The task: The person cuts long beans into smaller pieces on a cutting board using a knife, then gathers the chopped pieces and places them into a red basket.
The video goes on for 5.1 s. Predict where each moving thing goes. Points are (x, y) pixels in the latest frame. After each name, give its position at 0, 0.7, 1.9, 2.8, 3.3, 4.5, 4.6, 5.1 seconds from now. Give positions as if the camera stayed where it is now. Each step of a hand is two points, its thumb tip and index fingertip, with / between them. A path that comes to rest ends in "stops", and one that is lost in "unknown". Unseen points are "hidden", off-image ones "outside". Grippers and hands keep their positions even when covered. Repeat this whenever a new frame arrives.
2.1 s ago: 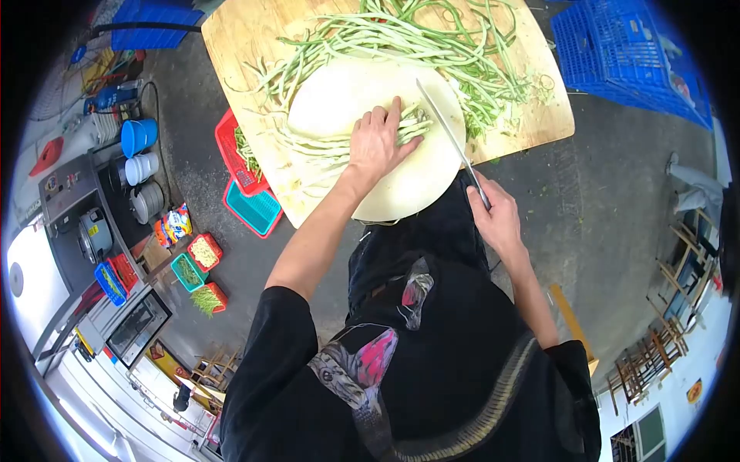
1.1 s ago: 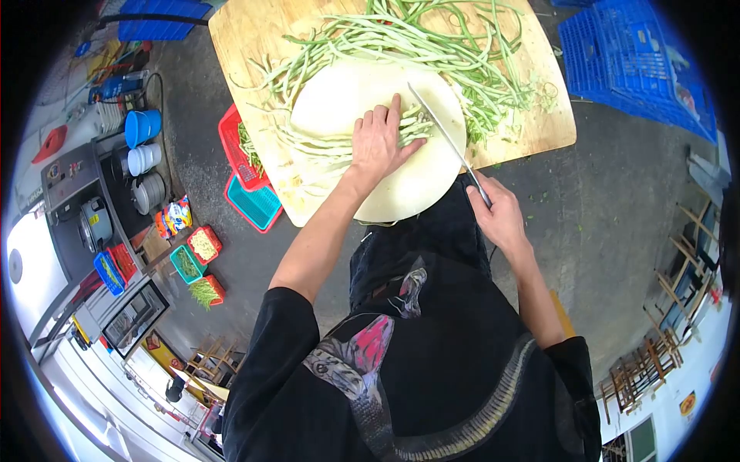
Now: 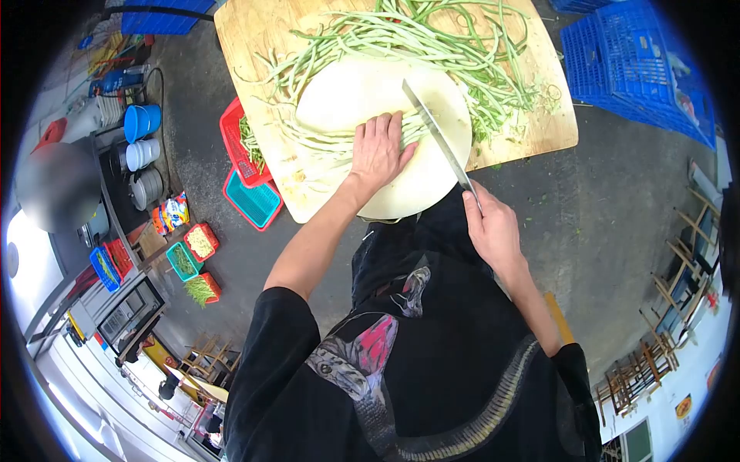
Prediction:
steel kitchen knife: (438, 136) (438, 148) (428, 136) (421, 117) (478, 120) (442, 133) stops
left hand: (413, 145)/(398, 113) (412, 144)/(397, 115) (412, 144)/(398, 119) (412, 146)/(399, 117) (418, 143)/(407, 112) (424, 139)/(399, 96) (424, 143)/(400, 98) (394, 162)/(369, 118)
right hand: (470, 193)/(467, 180) (462, 193)/(462, 179) (454, 183)/(456, 174) (447, 158)/(451, 159) (500, 166)/(500, 161) (465, 179)/(466, 170) stops

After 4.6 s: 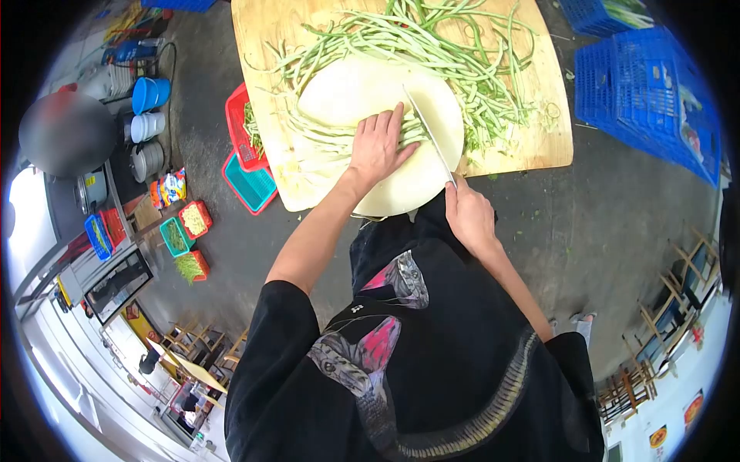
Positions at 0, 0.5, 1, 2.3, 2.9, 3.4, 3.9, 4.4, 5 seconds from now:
steel kitchen knife: (430, 136) (433, 139) (431, 141) (398, 155) (397, 158) (395, 153) (391, 149) (385, 134) (386, 131)
bunch of long green beans: (355, 139) (349, 140) (349, 143) (349, 142) (351, 138) (351, 139) (351, 138) (350, 139) (339, 143)
left hand: (415, 147)/(396, 102) (384, 162)/(364, 118) (381, 159)/(366, 123) (384, 157)/(369, 123) (384, 157)/(371, 123) (384, 157)/(371, 126) (383, 154)/(372, 125) (384, 157)/(374, 127) (383, 163)/(366, 119)
right hand: (449, 187)/(451, 179) (451, 183)/(456, 181) (447, 185)/(451, 179) (417, 201)/(421, 193) (415, 202)/(420, 195) (410, 200)/(418, 195) (405, 190)/(413, 191) (399, 169)/(409, 170) (399, 168)/(409, 173)

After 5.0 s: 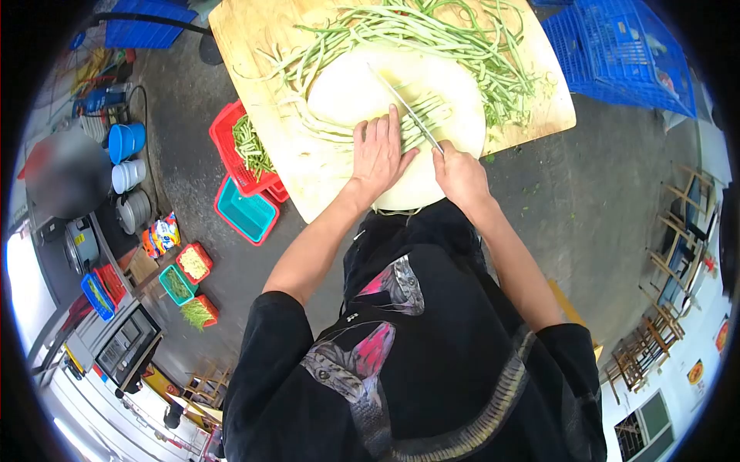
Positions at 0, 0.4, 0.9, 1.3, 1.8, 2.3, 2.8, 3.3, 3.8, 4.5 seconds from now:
steel kitchen knife: (413, 115) (414, 119) (415, 121) (416, 123) (412, 129) (397, 157) stops
bunch of long green beans: (364, 135) (363, 135) (366, 140) (359, 143) (353, 144) stops
left hand: (413, 150)/(391, 106) (417, 158)/(389, 105) (395, 179)/(361, 117) (390, 167)/(361, 118) (387, 167)/(359, 119) (387, 167)/(360, 121) (387, 165)/(363, 123) stops
right hand: (434, 151)/(443, 155) (434, 153)/(443, 155) (436, 152)/(442, 153) (433, 151)/(441, 156) (432, 177)/(436, 175) (416, 197)/(420, 193) stops

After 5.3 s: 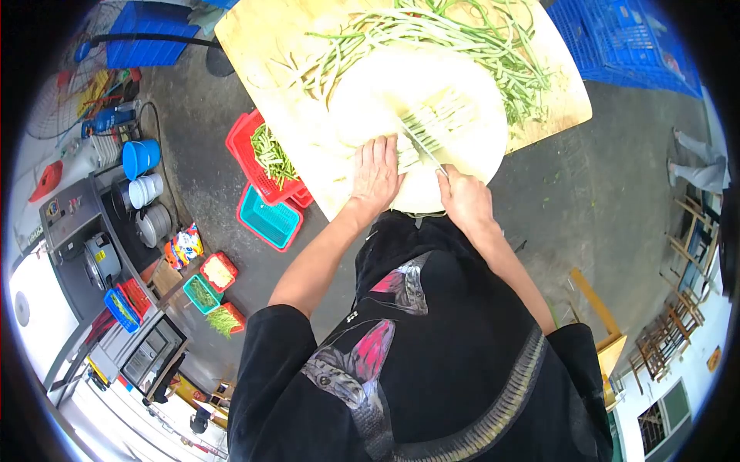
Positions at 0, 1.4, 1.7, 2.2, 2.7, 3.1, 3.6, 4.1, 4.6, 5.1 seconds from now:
left hand: (403, 171)/(393, 132) (428, 172)/(400, 119) (425, 164)/(400, 118) (424, 169)/(395, 118) (418, 161)/(403, 126) (420, 164)/(402, 124) (417, 157)/(401, 122) (418, 156)/(402, 123) (421, 161)/(394, 120) (409, 175)/(365, 131)
right hand: (440, 173)/(446, 174) (453, 170)/(457, 168) (452, 171)/(456, 170) (451, 172)/(455, 171) (448, 172)/(453, 170) (451, 171)/(454, 170) (447, 172)/(452, 171) (450, 173)/(455, 171) (455, 174)/(456, 170) (460, 189)/(462, 183)

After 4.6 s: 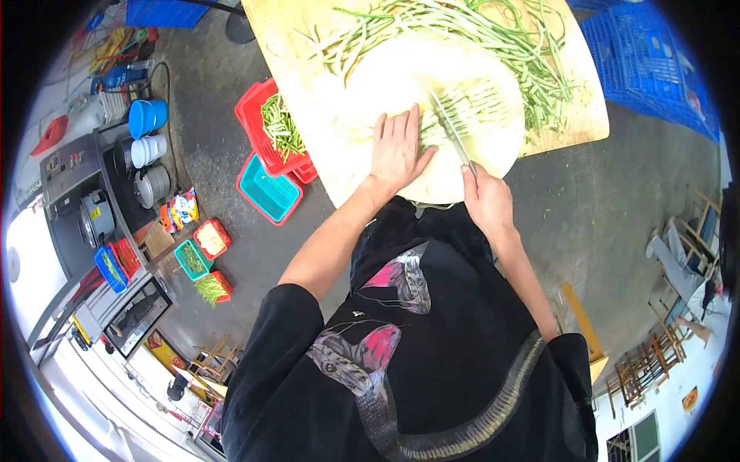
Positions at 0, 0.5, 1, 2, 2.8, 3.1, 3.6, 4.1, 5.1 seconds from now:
steel kitchen knife: (451, 132) (452, 136) (423, 154) (421, 157) (418, 156) (420, 155) (417, 152) (408, 139) (432, 128)
bunch of long green beans: (397, 131) (387, 138) (383, 141) (386, 143) (381, 142) (380, 142) (380, 139) (378, 139) (385, 144)
left hand: (434, 151)/(412, 106) (420, 163)/(382, 112) (416, 166)/(376, 118) (413, 163)/(380, 119) (411, 167)/(379, 119) (412, 165)/(379, 119) (412, 165)/(380, 121) (412, 167)/(380, 123) (412, 159)/(392, 126)
right hand: (467, 168)/(468, 165) (471, 184)/(472, 178) (442, 192)/(446, 187) (440, 196)/(443, 189) (437, 195)/(443, 188) (439, 195)/(444, 188) (436, 188)/(441, 187) (424, 172)/(432, 171) (455, 159)/(462, 165)

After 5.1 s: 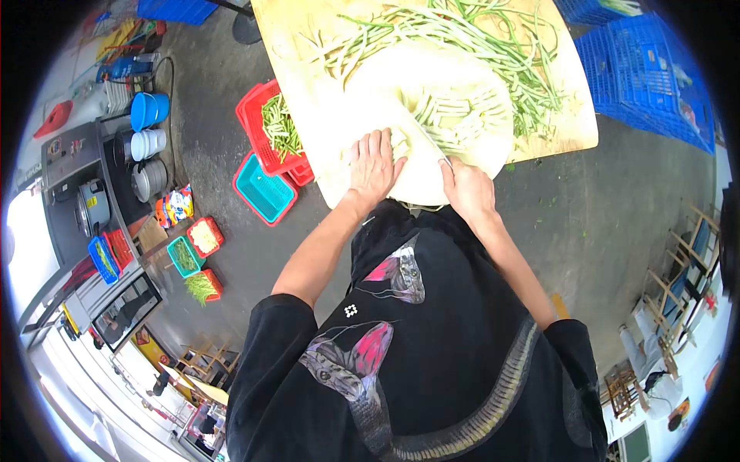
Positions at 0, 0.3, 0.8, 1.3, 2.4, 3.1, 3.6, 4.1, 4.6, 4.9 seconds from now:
steel kitchen knife: (423, 132) (425, 130) (419, 132) (423, 132) (419, 139) (397, 160) stops
left hand: (403, 161)/(386, 129) (415, 148)/(398, 117) (416, 147)/(395, 115) (416, 159)/(386, 115) (396, 165)/(364, 123) stops
right hand: (443, 162)/(451, 168) (444, 163)/(451, 164) (434, 168)/(442, 168) (438, 167)/(445, 169) (439, 187)/(443, 182) (420, 192)/(427, 189) stops

